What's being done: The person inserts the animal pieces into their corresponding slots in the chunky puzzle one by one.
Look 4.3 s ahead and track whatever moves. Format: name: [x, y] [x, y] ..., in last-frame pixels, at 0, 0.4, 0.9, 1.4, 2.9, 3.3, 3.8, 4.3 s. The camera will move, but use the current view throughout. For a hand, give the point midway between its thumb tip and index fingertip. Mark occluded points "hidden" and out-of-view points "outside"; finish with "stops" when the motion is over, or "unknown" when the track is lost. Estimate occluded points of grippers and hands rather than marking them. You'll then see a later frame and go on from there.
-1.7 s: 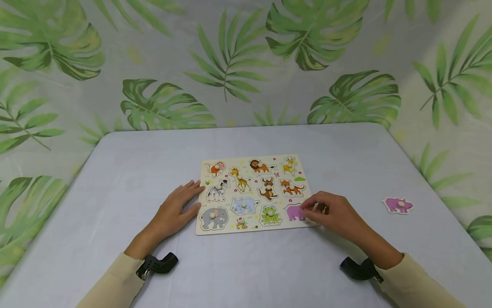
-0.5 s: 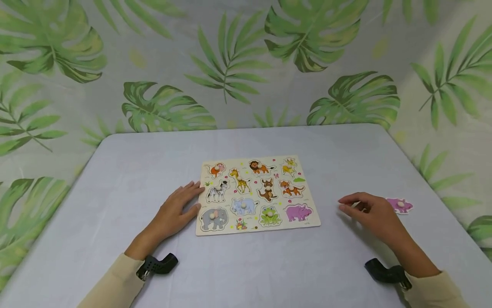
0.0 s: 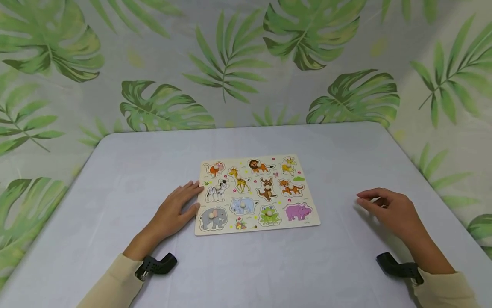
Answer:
right hand: [360, 198] [371, 196] [381, 194] [388, 197] [399, 202] [399, 202] [395, 200] [391, 200]

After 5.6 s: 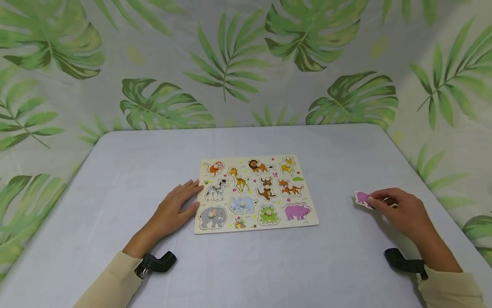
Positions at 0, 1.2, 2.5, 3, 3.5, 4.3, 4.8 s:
purple hippo puzzle piece: [365, 199] [340, 197] [319, 197] [317, 198] [317, 199] [312, 201] [306, 200]
right hand: [371, 198] [345, 196] [324, 197] [323, 198] [322, 198] [317, 200] [311, 200]

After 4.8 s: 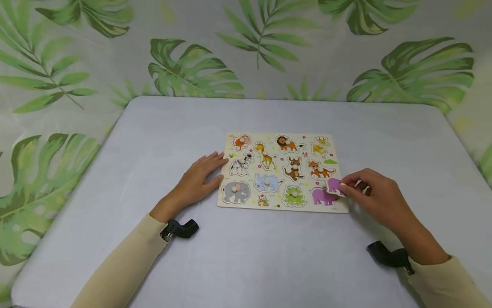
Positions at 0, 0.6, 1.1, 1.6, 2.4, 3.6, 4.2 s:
purple hippo puzzle piece: [337, 186] [328, 188] [325, 191] [322, 191] [322, 196] [321, 196] hidden
right hand: [343, 187] [334, 188] [332, 191] [330, 192] [328, 196] [328, 196] unknown

